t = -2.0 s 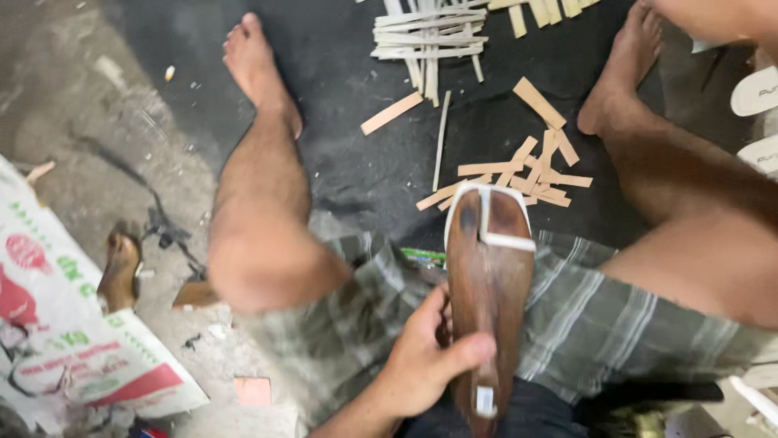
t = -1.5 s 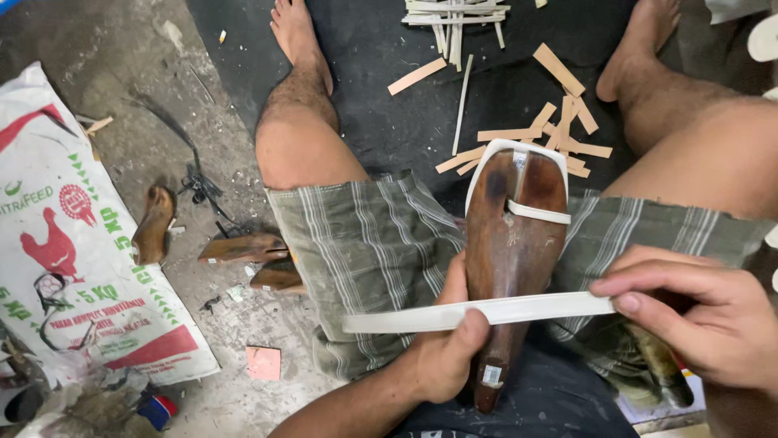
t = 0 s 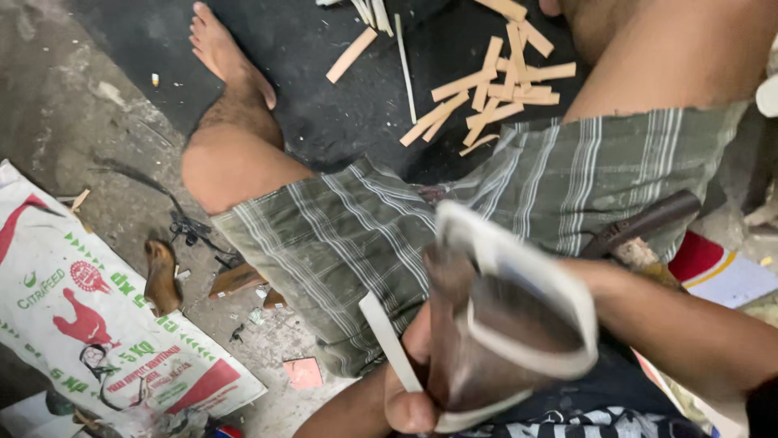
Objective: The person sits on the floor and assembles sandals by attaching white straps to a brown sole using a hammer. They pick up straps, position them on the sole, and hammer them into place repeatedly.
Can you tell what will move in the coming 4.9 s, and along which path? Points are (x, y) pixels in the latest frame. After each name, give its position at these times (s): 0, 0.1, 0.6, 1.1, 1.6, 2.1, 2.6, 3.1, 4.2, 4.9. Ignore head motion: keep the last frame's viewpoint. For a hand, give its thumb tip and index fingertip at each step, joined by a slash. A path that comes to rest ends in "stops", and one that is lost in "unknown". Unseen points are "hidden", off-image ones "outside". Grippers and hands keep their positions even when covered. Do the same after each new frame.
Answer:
wooden shoe last with white-edged sole: (504, 328) (473, 268) (546, 241) (582, 251) (636, 311) (464, 188) (419, 158) (442, 211) (567, 248) (576, 258)
wide white strap: (462, 419) (483, 365) (563, 278) (601, 286) (633, 386) (476, 219) (435, 194) (454, 253) (567, 302) (570, 311)
thin white strap: (405, 67) (405, 67) (405, 67) (405, 67) (405, 67) (405, 67) (407, 58) (473, 58) (557, 212) (567, 224)
left hand: (430, 384)/(478, 271) (450, 370)/(463, 248) (508, 269)/(492, 271) (506, 268)/(524, 275) (547, 333)/(582, 279) (452, 190)/(476, 172) (411, 168)/(411, 146) (429, 201)/(418, 144) (471, 210)/(496, 199) (488, 212)/(504, 196)
right hand: (486, 307)/(445, 274) (526, 252)/(475, 200) (555, 83)/(545, 97) (664, 73)/(626, 104) outside outside/(435, 10) (400, 39)/(408, 48) (526, 33)/(537, 30) (649, 191)/(613, 111) (653, 203)/(617, 117)

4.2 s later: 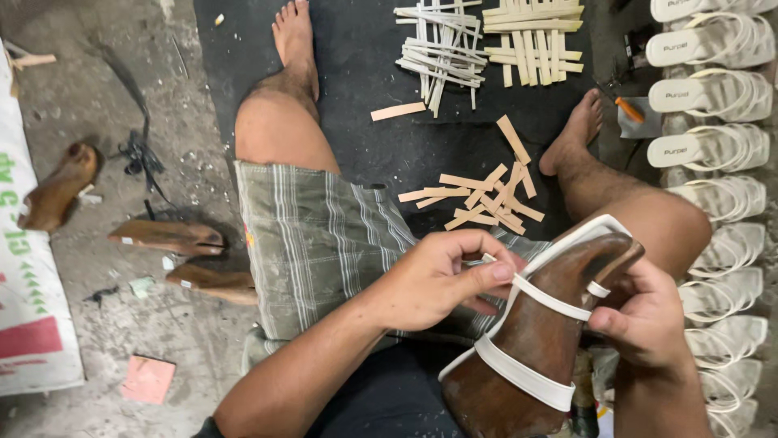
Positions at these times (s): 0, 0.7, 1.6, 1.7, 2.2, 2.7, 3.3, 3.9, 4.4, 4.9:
wooden shoe last with white-edged sole: (541, 335) (544, 346) (486, 312) (480, 311) (460, 318) (452, 345) (468, 356) (481, 262) (446, 202) (437, 198)
wide white strap: (525, 378) (524, 388) (478, 364) (473, 366) (462, 370) (455, 404) (462, 355) (468, 312) (451, 234) (445, 229)
thin white strap: (551, 302) (554, 314) (485, 286) (482, 289) (471, 301) (462, 350) (469, 383) (487, 248) (446, 189) (437, 190)
left hand: (501, 268)/(513, 272) (508, 277)/(515, 273) (493, 301)/(483, 243) (480, 301)/(469, 241) (455, 301)/(448, 234) (425, 340)/(449, 271) (452, 383)/(455, 309) (473, 257)/(473, 220) (448, 200)/(431, 190) (441, 198)/(422, 187)
right hand: (604, 319)/(592, 256) (607, 327)/(594, 262) (517, 292)/(526, 263) (524, 305)/(530, 302) (529, 309)/(519, 299) (520, 343)/(512, 332) (527, 376)/(493, 347) (533, 214)/(511, 199) (412, 72)/(416, 64) (412, 92)/(415, 86)

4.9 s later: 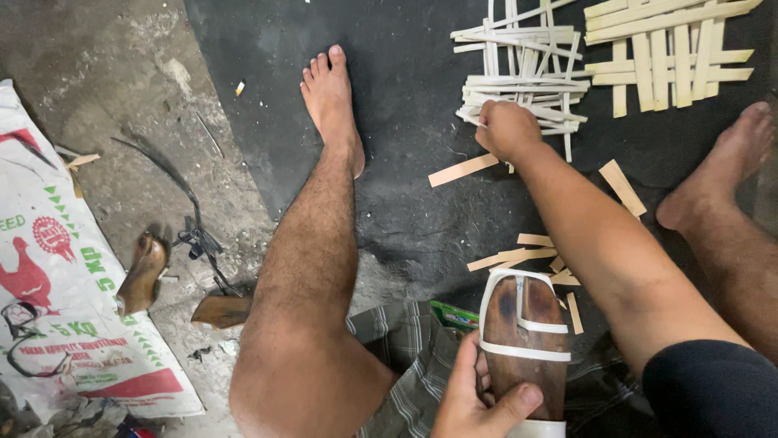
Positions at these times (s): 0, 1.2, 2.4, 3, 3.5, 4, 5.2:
wooden shoe last with white-edged sole: (525, 365) (529, 406) outside outside outside outside outside
wide white strap: (539, 430) outside outside outside outside outside outside
thin white strap: (525, 353) (531, 379) (542, 419) outside outside outside outside
thin white strap: hidden (545, 175) (590, 166) outside outside outside outside
left hand: (534, 389)/(503, 324) (530, 419)/(506, 350) outside/(525, 392) outside outside outside outside
right hand: (480, 129)/(483, 118) (538, 183)/(546, 171) (598, 156)/(597, 169) outside outside outside outside

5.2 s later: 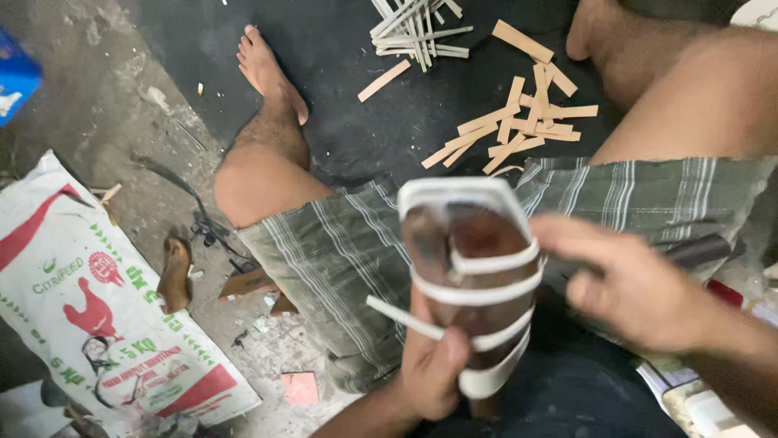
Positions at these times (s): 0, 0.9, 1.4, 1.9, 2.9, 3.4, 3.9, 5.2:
wooden shoe last with white-edged sole: (472, 286) (583, 274) (659, 246) (462, 133) (458, 146) (461, 133) (459, 137) (460, 139)
wide white strap: (492, 378) (587, 311) (574, 337) (415, 120) (422, 143) (425, 131) (420, 133) (418, 137)
thin white strap: (477, 296) (592, 213) (654, 195) (494, 97) (498, 116) (500, 97) (492, 98) (495, 110)
thin white strap: (484, 342) (585, 271) (618, 232) (454, 99) (461, 121) (463, 104) (457, 112) (457, 116)
wooden-handled hammer: (693, 255) hidden hidden (676, 265) (769, 258) (558, 164) (605, 216) outside
left hand: (452, 336)/(465, 256) (517, 252)/(541, 254) (567, 319)/(566, 247) (402, 152)/(367, 106) (391, 159)/(366, 141) (391, 146)/(373, 132) (388, 142)/(368, 126) (384, 149)/(365, 132)
right hand: (566, 288)/(497, 242) (679, 73)/(637, 128) (716, 183)/(728, 156) (653, 280)/(645, 245) (654, 296)/(619, 246) (565, 203)/(572, 204) (577, 202)/(550, 214) (772, 314)/(738, 318)

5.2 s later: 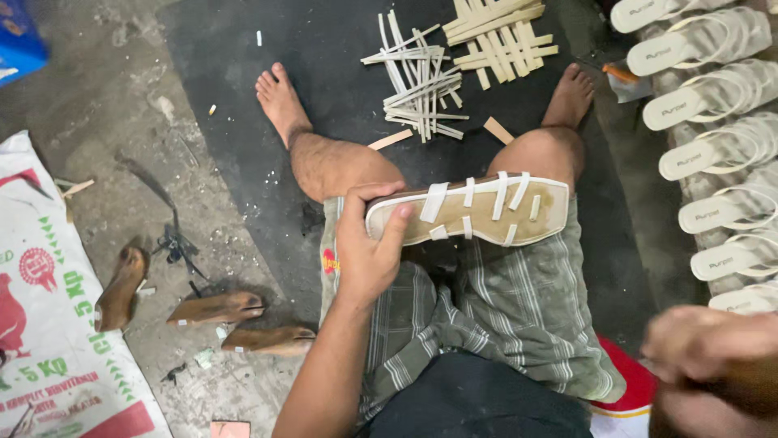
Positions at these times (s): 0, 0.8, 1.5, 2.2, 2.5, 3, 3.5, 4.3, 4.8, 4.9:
wooden shoe last with white-edged sole: (468, 211) (468, 211) (465, 217) (463, 212) (463, 216) (406, 241) (308, 285) (467, 251) (431, 245) (431, 245)
wide white strap: (434, 202) (430, 201) (425, 205) (419, 200) (421, 201) (365, 224) (255, 266) (429, 227) (424, 237) (424, 237)
thin white strap: (500, 195) (498, 195) (494, 201) (488, 196) (491, 199) (431, 226) (325, 277) (476, 246) (486, 252) (486, 252)
thin white strap: (469, 192) (473, 190) (473, 195) (471, 191) (472, 193) (429, 214) (310, 258) (500, 216) (477, 239) (477, 239)
wooden-handled hammer: (748, 383) (604, 312) (699, 297) (720, 393) (640, 366) (561, 344) stops
flat tan strip: hidden hidden hidden hidden hidden hidden hidden (592, 258) (588, 333) (596, 338)
flat tan strip: hidden hidden hidden hidden hidden hidden hidden hidden (578, 335) (602, 329)
left hand: (405, 205)/(389, 189) (399, 197)/(387, 188) (392, 202)/(381, 191) (389, 195)/(378, 184) (389, 198)/(378, 187) (339, 239)/(319, 205) (221, 274)/(203, 231) (439, 252)/(437, 230) (607, 302)/(610, 281) (597, 284)/(598, 268)
right hand: (689, 391)/(666, 390) (560, 347)/(542, 284) (698, 336)/(624, 305) (627, 394)/(629, 372) (617, 340)/(586, 341) (592, 292)/(582, 292) (529, 209)/(530, 202) (596, 251)/(595, 240) (594, 314)/(600, 304) (625, 307)/(633, 299)

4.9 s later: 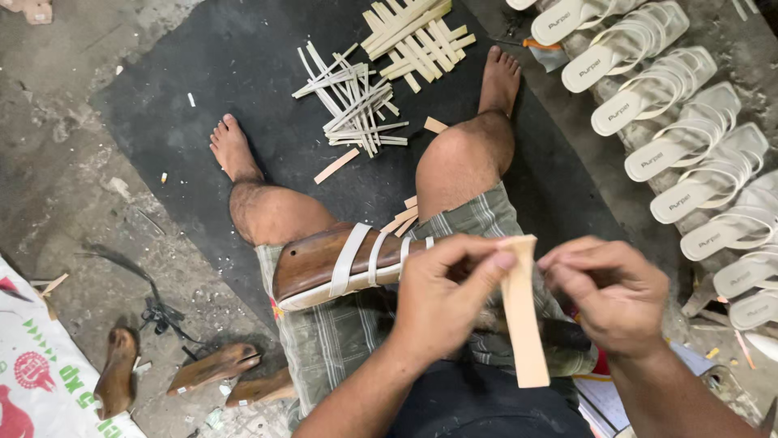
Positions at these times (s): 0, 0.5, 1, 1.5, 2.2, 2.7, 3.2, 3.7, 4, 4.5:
wooden shoe last with white-edged sole: (359, 263) (359, 263) (359, 263) (379, 234) (371, 234) (367, 237) (385, 241) (404, 200) (359, 246) (366, 246)
wide white strap: (348, 258) (348, 258) (348, 258) (347, 225) (352, 220) (353, 226) (353, 228) (367, 253) (376, 268) (390, 271)
thin white strap: (405, 255) (403, 241) (402, 227) (401, 214) hidden hidden (413, 217) (369, 213) (342, 210) (335, 213)
thin white strap: (374, 258) (374, 258) (374, 258) (355, 223) (354, 221) (363, 222) (371, 223) (358, 237) (350, 245) (348, 250)
flat tan strip: (524, 313) (439, 268) (459, 271) (445, 232) (373, 242) (361, 243) (379, 245) (349, 206) hidden hidden
flat tan strip: (543, 300) (649, 248) hidden hidden hidden hidden hidden hidden hidden hidden
left hand: (512, 260)/(514, 244) (406, 235)/(394, 221) (419, 278)/(415, 252) (308, 247)/(282, 220) (340, 243)/(289, 220) (329, 242)/(291, 227) (342, 248)/(295, 219) (391, 269)/(335, 183) (280, 230)/(376, 200) (278, 248)/(366, 199)
right hand: (560, 272)/(565, 262) (717, 231)/(725, 228) (500, 301)/(504, 275) (469, 231)/(465, 219) (397, 233)/(398, 213) (377, 244)/(359, 203) (434, 234)/(415, 201) (487, 358)/(464, 299) (496, 347)/(488, 289) (413, 332)/(417, 242)

